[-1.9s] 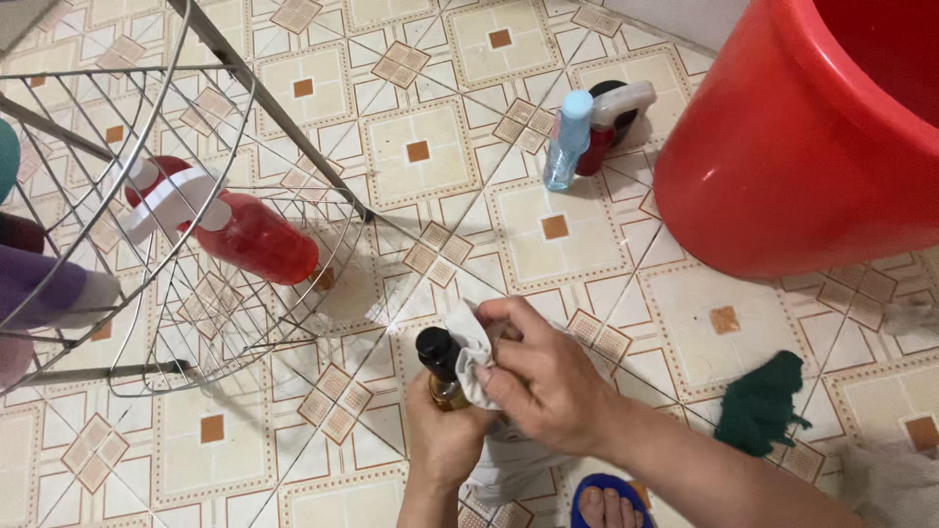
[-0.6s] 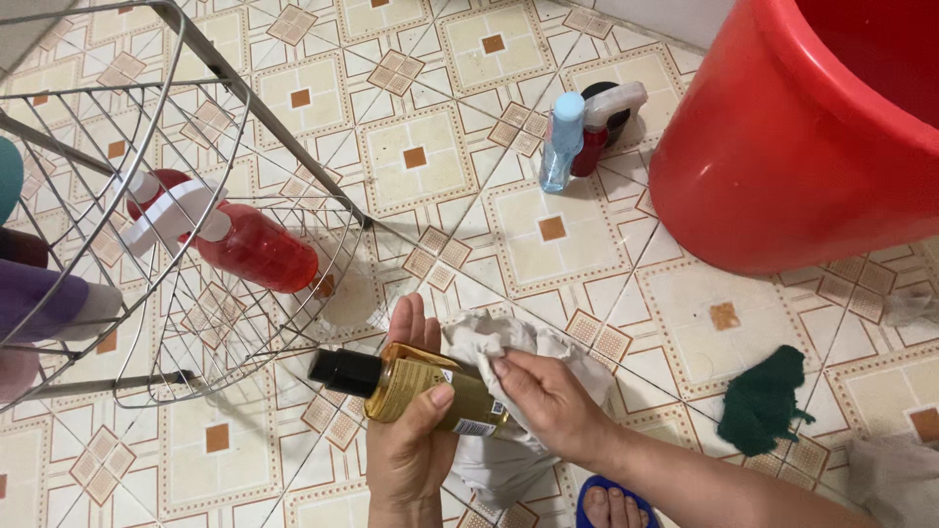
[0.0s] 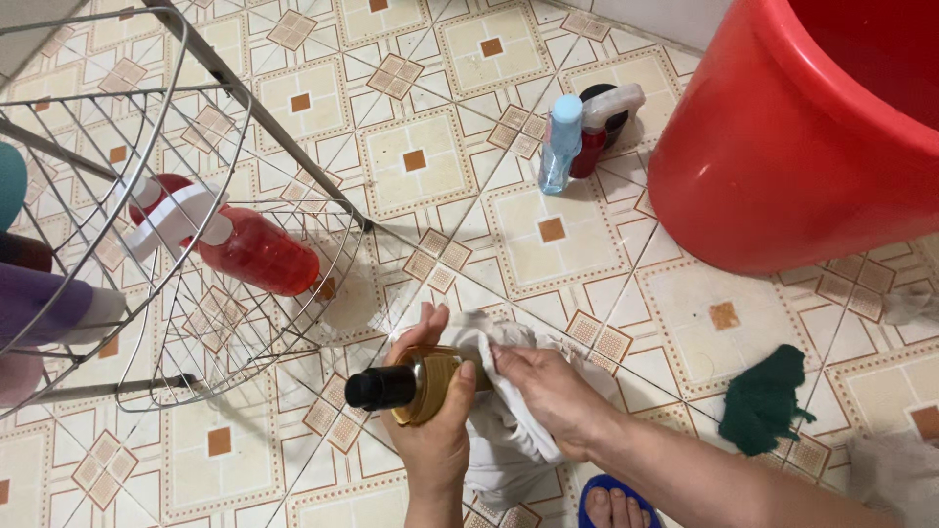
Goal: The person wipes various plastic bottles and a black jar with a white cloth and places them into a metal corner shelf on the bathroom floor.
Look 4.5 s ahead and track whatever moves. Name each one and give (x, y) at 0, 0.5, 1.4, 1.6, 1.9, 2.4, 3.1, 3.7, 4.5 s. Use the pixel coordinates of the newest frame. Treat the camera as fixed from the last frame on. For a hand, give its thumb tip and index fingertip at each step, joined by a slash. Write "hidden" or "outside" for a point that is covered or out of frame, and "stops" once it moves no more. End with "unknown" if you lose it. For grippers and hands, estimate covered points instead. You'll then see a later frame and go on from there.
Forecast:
amber oil bottle with black pump: (423, 384) (393, 383) (467, 282) (57, 94) outside outside outside outside outside
left hand: (469, 366)/(426, 325) (426, 362)/(383, 329) (428, 318)/(386, 278) (373, 307)/(216, 246) (194, 309)/outside (179, 289)/(49, 246) (235, 299)/(100, 268) (219, 312)/(62, 272) (134, 382)/(40, 351)
right hand: (497, 351)/(476, 370) (498, 356)/(477, 373) (470, 276)/(451, 239) (85, 164)/(51, 46) outside outside outside outside outside

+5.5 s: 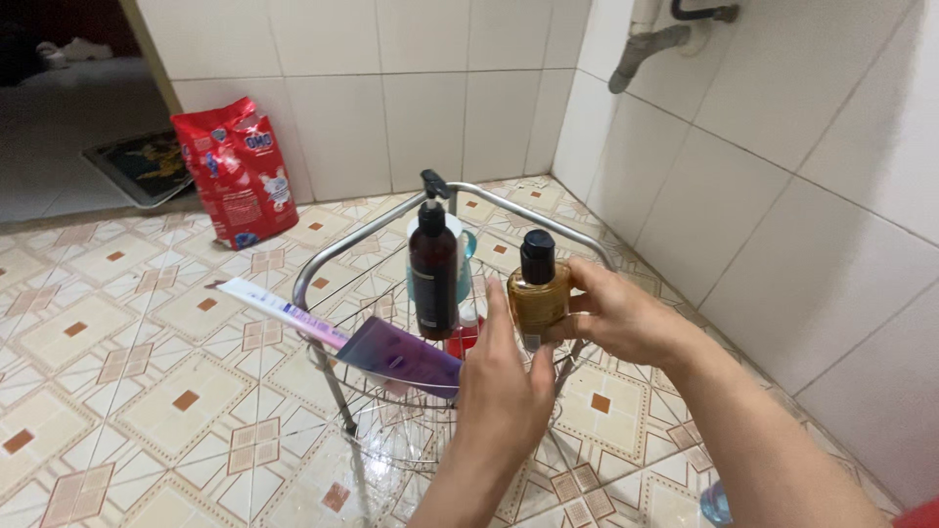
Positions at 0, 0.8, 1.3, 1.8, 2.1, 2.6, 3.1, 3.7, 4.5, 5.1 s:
amber oil bottle with black pump: (538, 295) (594, 287) (578, 290) (505, 361) (481, 354) (518, 305) (494, 326) (489, 329) (444, 320) (444, 320)
purple squeeze tube: (402, 359) (402, 359) (402, 359) (402, 359) (402, 359) (402, 359) (402, 359) (402, 359) (402, 329) (396, 303)
left hand: (543, 349)/(493, 281) (581, 311)/(560, 281) (561, 361)/(544, 302) (469, 378)/(460, 358) (456, 370)/(445, 361) (466, 356)/(463, 336) (484, 360)/(468, 359) (485, 377)/(466, 366) (363, 311)/(357, 291) (366, 286)/(290, 195)
right hand: (551, 327)/(535, 283) (588, 307)/(597, 256) (572, 307)/(610, 236) (520, 338)/(525, 280) (487, 388)/(482, 326) (503, 324)/(526, 283) (472, 351)/(511, 312) (483, 352)/(524, 266) (453, 359)/(445, 342) (424, 344)/(435, 328)

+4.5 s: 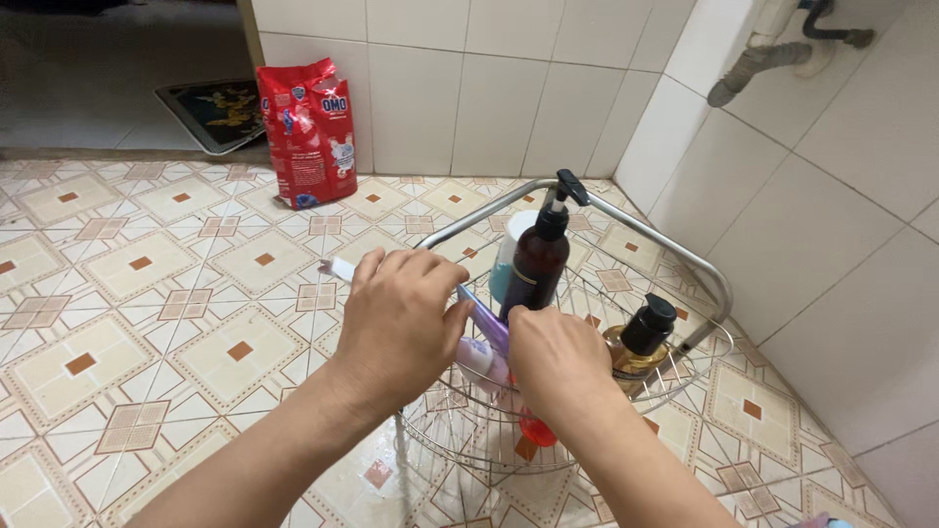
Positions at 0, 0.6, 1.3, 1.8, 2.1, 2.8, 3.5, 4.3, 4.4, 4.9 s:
purple squeeze tube: (489, 324) (503, 300) (549, 340) (574, 340) (543, 349) stops
white and pink Softymo tube: (467, 349) (467, 349) (467, 349) (467, 349) (467, 349) (477, 285) (499, 299) (474, 297) stops
left hand: (468, 303)/(463, 281) (490, 280)/(435, 175) (542, 306)/(557, 290) (565, 350)/(565, 282) (439, 270)/(402, 208) (476, 255)/(412, 172) (505, 271)/(463, 194) (645, 507)/(662, 420) (639, 518)/(645, 423) (630, 500)/(640, 423)
right hand: (537, 364)/(529, 345) (525, 346)/(534, 331) (692, 290)/(719, 253) (637, 333)/(636, 296) (552, 345)/(555, 311) (487, 300)/(490, 296) (516, 274)/(563, 189) (681, 295)/(714, 330) (667, 298)/(706, 335) (670, 309)/(697, 324)

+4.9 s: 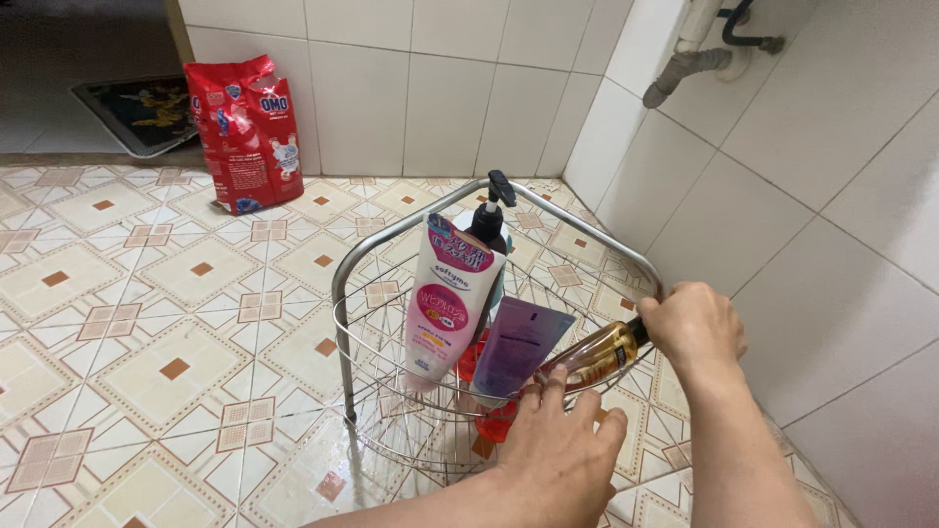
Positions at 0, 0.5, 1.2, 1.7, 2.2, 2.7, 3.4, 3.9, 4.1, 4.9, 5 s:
amber oil bottle with black pump: (596, 356) (593, 366) (585, 371) (565, 362) (583, 316) (582, 335) (577, 333) (580, 341) (580, 340) (596, 330) (596, 330)
left hand: (601, 488)/(609, 413) (597, 471)/(601, 417) (582, 482)/(586, 423) (580, 483)/(587, 424) (582, 491)/(594, 448) (584, 484)/(595, 441) (599, 495)/(607, 454) (603, 499)/(609, 454) (608, 503)/(612, 456) outside/(711, 527) outside
right hand: (634, 301)/(659, 314) (608, 302)/(641, 322) (560, 334)/(588, 347) (545, 331)/(576, 288) (581, 317)/(590, 260) (605, 348)/(572, 298) (592, 347)/(565, 298) (590, 352)/(570, 291) (590, 357)/(572, 296) (737, 510)/(723, 484) outside

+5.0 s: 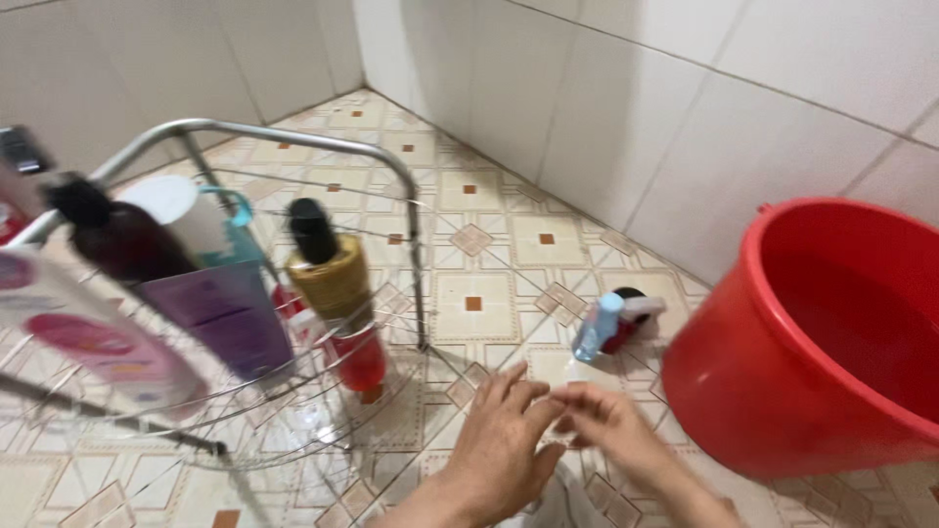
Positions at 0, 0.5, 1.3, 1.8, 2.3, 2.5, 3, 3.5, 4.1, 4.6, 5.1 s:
white cloth: (555, 506) (555, 506) (555, 506) (532, 514) (527, 465) (538, 468) (548, 469) (565, 491) (563, 509) (546, 498) (551, 485)
light blue plastic bottle: (597, 327) (611, 327) (537, 411) (486, 473) (480, 455) (502, 473) (514, 474) (510, 478) (545, 484) (504, 459) (547, 496)
left hand: (556, 452)/(559, 406) (577, 493)/(562, 460) (527, 474)/(482, 423) (505, 473)/(484, 457) (443, 449)/(455, 434) (483, 467)/(484, 453) (477, 467)/(505, 473) (438, 461)/(477, 459) (456, 453)/(487, 440) (503, 463)/(459, 445) (495, 478)/(504, 463)
right hand: (566, 414)/(551, 401) (602, 327)/(614, 301) (533, 407)/(531, 381) (542, 485)/(544, 444) (523, 519)/(516, 497) (523, 505)/(520, 480) (524, 516)/(523, 490) outside/(526, 513) outside/(538, 475) outside/(540, 493) (552, 498)/(546, 479)

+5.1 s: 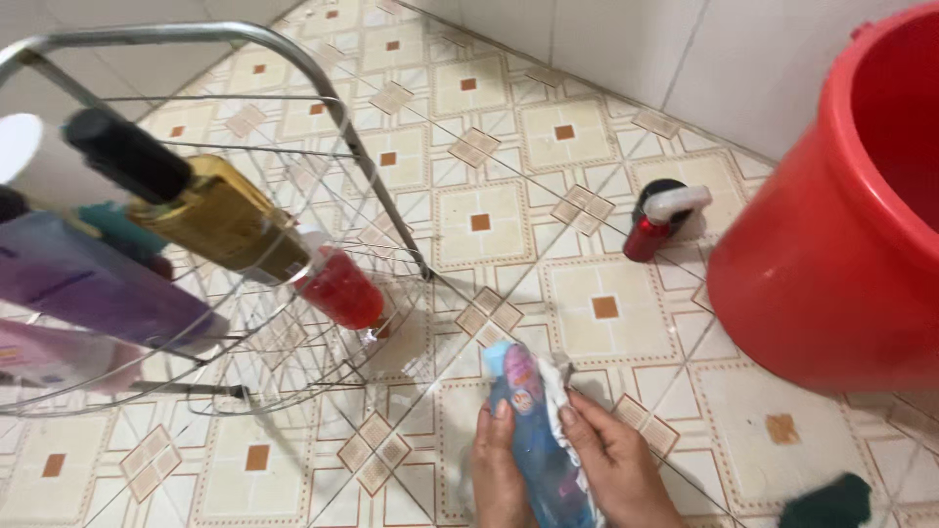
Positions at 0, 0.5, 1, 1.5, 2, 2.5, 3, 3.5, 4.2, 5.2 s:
white cloth: (560, 411) (556, 411) (572, 422) (580, 433) (562, 423) (564, 436) (580, 390) (566, 434) (560, 407) (573, 409)
light blue plastic bottle: (537, 437) (519, 420) (540, 443) (538, 453) (522, 446) (482, 419) (567, 448) (502, 428) (521, 430) (532, 431)
left hand: (500, 406)/(513, 387) (494, 391)/(502, 383) (500, 397)/(528, 386) (505, 405)/(537, 402) (481, 391)/(529, 387) (436, 386)/(481, 378) (531, 402)/(550, 400) (492, 399)/(490, 391) (502, 415)/(536, 400) (530, 421)/(528, 385)
right hand: (567, 420)/(562, 399) (562, 425)/(563, 395) (576, 411)/(553, 391) (574, 428)/(562, 401) (563, 446)/(547, 411) (529, 499)/(525, 455) (601, 408)/(575, 394) (559, 465)/(541, 449) (561, 429)/(558, 387) (574, 434)/(558, 396)

